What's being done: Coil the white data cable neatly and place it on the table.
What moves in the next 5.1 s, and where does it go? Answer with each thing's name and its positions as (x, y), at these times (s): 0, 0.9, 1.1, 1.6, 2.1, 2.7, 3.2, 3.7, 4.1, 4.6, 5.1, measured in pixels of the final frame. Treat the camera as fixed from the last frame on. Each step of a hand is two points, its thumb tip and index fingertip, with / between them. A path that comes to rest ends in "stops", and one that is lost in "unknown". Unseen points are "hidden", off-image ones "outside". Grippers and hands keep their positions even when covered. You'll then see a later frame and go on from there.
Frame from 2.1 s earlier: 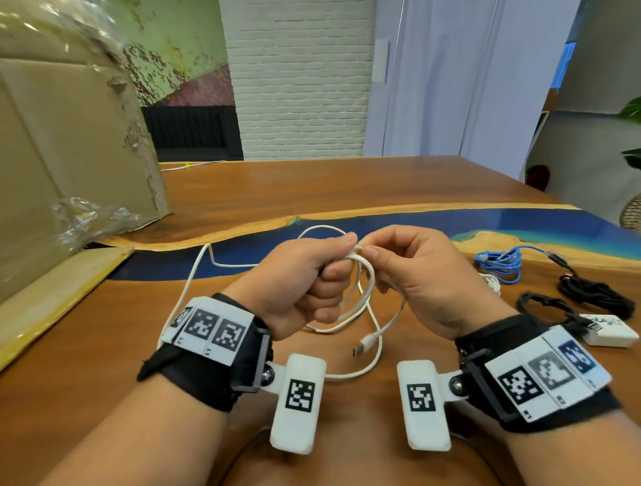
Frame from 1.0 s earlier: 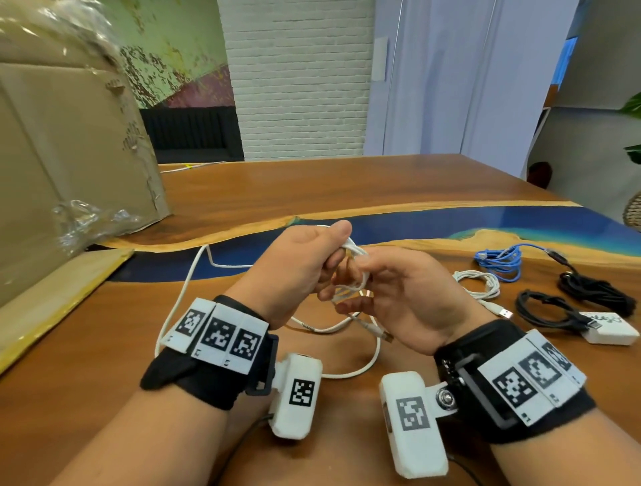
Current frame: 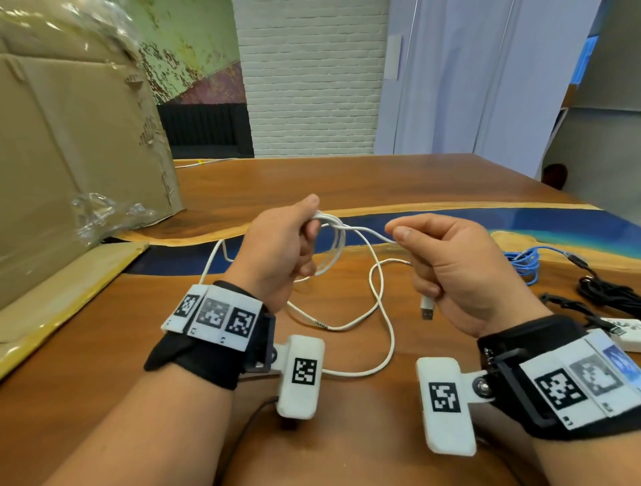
white USB cable: (335, 238) (356, 238) (358, 238) (362, 236) (341, 223) (358, 223) (364, 223) (366, 233) (371, 224) (367, 214) (372, 214)
left hand: (314, 197)/(314, 236) (327, 192)/(332, 231) (333, 195)/(338, 239) (334, 199)/(339, 239) (304, 188)/(318, 220) (327, 196)/(338, 233) (331, 201)/(350, 234) (343, 210)/(353, 239) (346, 210)/(360, 236) (343, 214)/(357, 225) (353, 221)/(367, 227)
right hand: (398, 232)/(387, 232) (364, 254)/(348, 253) (360, 252)/(345, 252) (363, 260)/(357, 252) (377, 244)/(367, 244) (370, 244)/(357, 243) (391, 234)/(380, 225) (381, 237)/(370, 247) (375, 253)/(364, 241) (388, 243)/(384, 229) (395, 239)/(393, 233)

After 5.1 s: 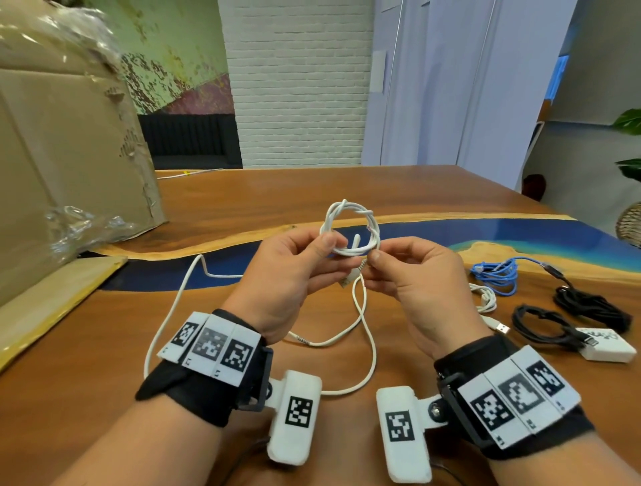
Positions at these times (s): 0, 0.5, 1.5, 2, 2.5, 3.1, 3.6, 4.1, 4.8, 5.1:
white USB cable: (350, 229) (355, 238) (360, 236) (427, 261) (431, 260) stops
long white network cable: (372, 341) (372, 341) (372, 341) (372, 341) (372, 341) (323, 332) (276, 336) (280, 341) (336, 351) (331, 356)
left hand: (331, 236)/(345, 242) (336, 245)/(349, 252) (316, 237)/(320, 232) (295, 238)/(304, 237) (291, 238)/(299, 240) (316, 255)/(316, 249) (318, 242)/(332, 263) (265, 213)/(285, 227) (255, 221)/(261, 217) (254, 252)/(269, 247)
right hand: (374, 253)/(372, 247) (366, 252)/(374, 237) (385, 241)/(386, 234) (446, 241)/(441, 245) (423, 252)/(437, 261) (384, 273)/(368, 262) (351, 264)/(338, 272) (385, 242)/(394, 212) (379, 252)/(365, 247) (366, 274)/(359, 263)

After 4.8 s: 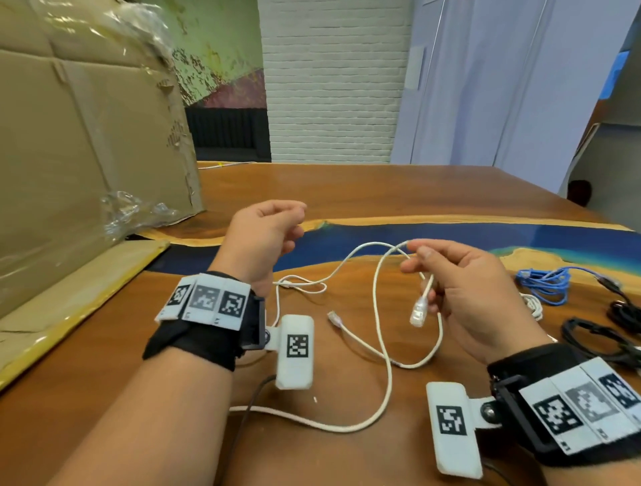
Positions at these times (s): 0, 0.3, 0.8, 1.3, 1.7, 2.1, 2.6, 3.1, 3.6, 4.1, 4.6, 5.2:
short white USB cable: (301, 286) (301, 286) (301, 286) (301, 286) (321, 318) (304, 273) (381, 280) (370, 295) (374, 245) (382, 258) (354, 244) (377, 264)
long white network cable: (383, 346) (372, 351) (362, 351) (373, 354) (400, 371) stops
left hand: (299, 213)/(305, 210) (295, 244)/(309, 240) (319, 263)/(334, 268) (339, 259)/(357, 263) (303, 240)/(318, 236) (293, 217)/(308, 217) (307, 204)/(322, 207) (357, 288)/(391, 269) (333, 199)/(356, 199) (371, 260)/(393, 271) (327, 190)/(354, 178) (372, 247)/(383, 295)
right hand: (423, 251)/(409, 245) (407, 273)/(399, 261) (392, 278)/(380, 270) (368, 295)/(361, 271) (317, 349)/(305, 309) (297, 245)/(303, 254) (405, 179)/(401, 184) (377, 263)/(373, 268) (390, 264)/(370, 251) (412, 238)/(407, 255) (388, 279)/(364, 276) (406, 246)/(416, 274)

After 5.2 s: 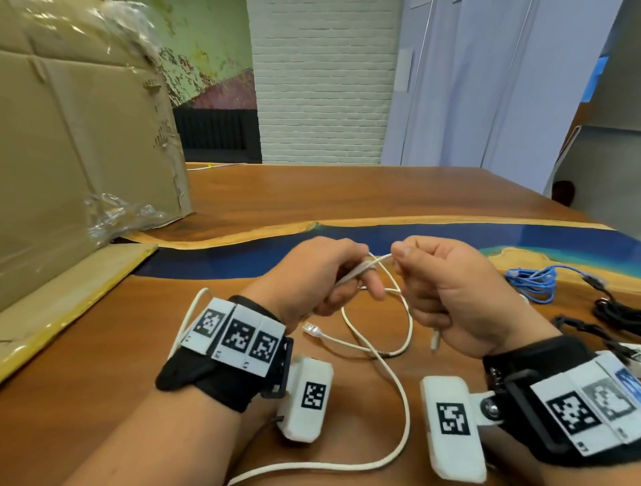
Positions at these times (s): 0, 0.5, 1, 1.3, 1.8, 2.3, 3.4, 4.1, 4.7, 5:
short white USB cable: (369, 266) (381, 276) (373, 273) (379, 266) (373, 260) (364, 254) (379, 254) (381, 240) (382, 245) (377, 238)
left hand: (363, 248)/(375, 297) (372, 233)/(352, 267) (366, 232)/(358, 271) (366, 229)/(364, 267) (352, 223)/(362, 260) (347, 212)/(355, 244) (355, 231)/(380, 239) (357, 227)/(380, 234) (363, 240)/(379, 236) (357, 236)/(363, 228)
right hand: (397, 247)/(407, 276) (386, 254)/(377, 258) (373, 264)/(362, 268) (380, 264)/(371, 270) (393, 255)/(387, 254) (384, 268)/(377, 265) (384, 264)/(387, 243) (392, 249)/(387, 246) (395, 250)/(386, 246) (392, 247)/(391, 238)

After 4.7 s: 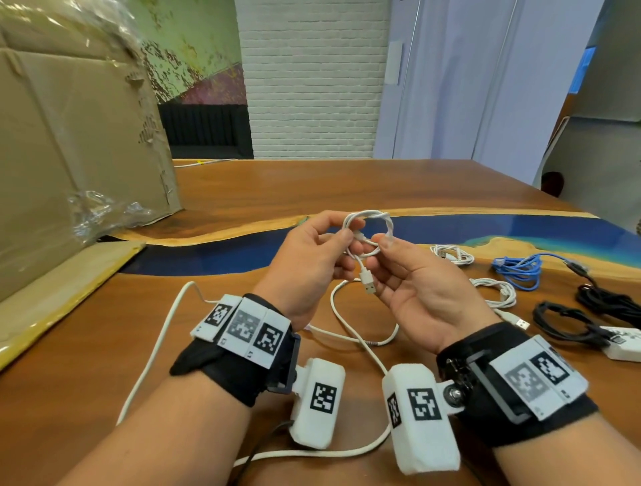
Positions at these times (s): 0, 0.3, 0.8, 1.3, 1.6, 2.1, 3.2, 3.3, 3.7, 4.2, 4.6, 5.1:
short white USB cable: (368, 236) (362, 230) (368, 232) (363, 228) (355, 228) (358, 227) (428, 267) stops
long white network cable: (377, 361) (377, 361) (377, 361) (377, 361) (377, 361) (377, 361) (377, 361) (377, 361) (341, 327) (305, 292) (424, 308) (334, 276)
left hand: (349, 231)/(364, 227) (342, 228)/(348, 219) (345, 229)/(352, 219) (342, 225)/(348, 213) (364, 239)/(354, 219) (358, 245)/(357, 225) (304, 225)/(308, 228) (304, 225)/(308, 228) (317, 226)/(321, 226) (340, 216)/(353, 236) (361, 237)/(374, 268) (281, 179)/(303, 167)
right hand: (380, 241)/(372, 237) (376, 238)/(376, 229) (371, 244)/(369, 245) (361, 263)/(362, 244) (367, 259)/(359, 246) (375, 242)/(375, 228) (434, 250)/(444, 258) (412, 250)/(421, 255) (378, 263)/(378, 270) (337, 270)/(330, 267) (393, 230)/(379, 217) (343, 287)/(322, 282)

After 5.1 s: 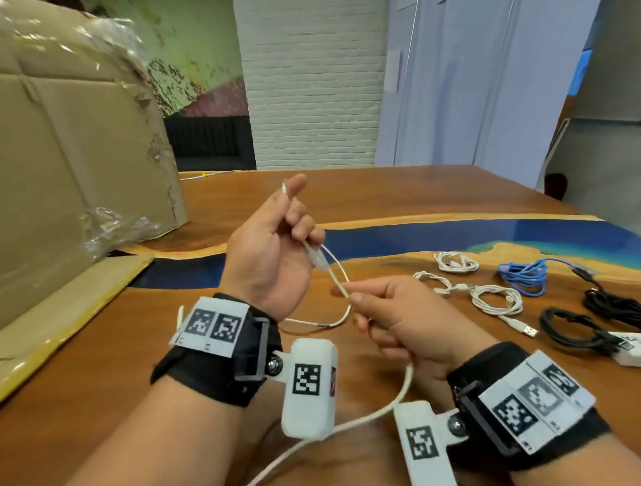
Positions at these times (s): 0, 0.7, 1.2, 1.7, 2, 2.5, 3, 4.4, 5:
long white network cable: (346, 296) (324, 293) (326, 295) hidden (345, 266) (313, 262) (325, 267) hidden (331, 257)
left hand: (287, 194)/(308, 182) (311, 212)/(326, 202) (289, 200)/(317, 193) (349, 237)/(368, 250) (359, 243)/(379, 291) (327, 211)/(343, 195) (364, 261)/(387, 288) (345, 223)/(387, 226) (357, 269)/(370, 266)
right hand: (350, 298)/(330, 294) (350, 299)/(338, 311) (344, 315)/(326, 324) (390, 267)/(380, 282) (399, 255)/(392, 263) (359, 296)/(333, 282) (407, 233)/(409, 263) (394, 243)/(385, 259) (356, 275)/(357, 307)

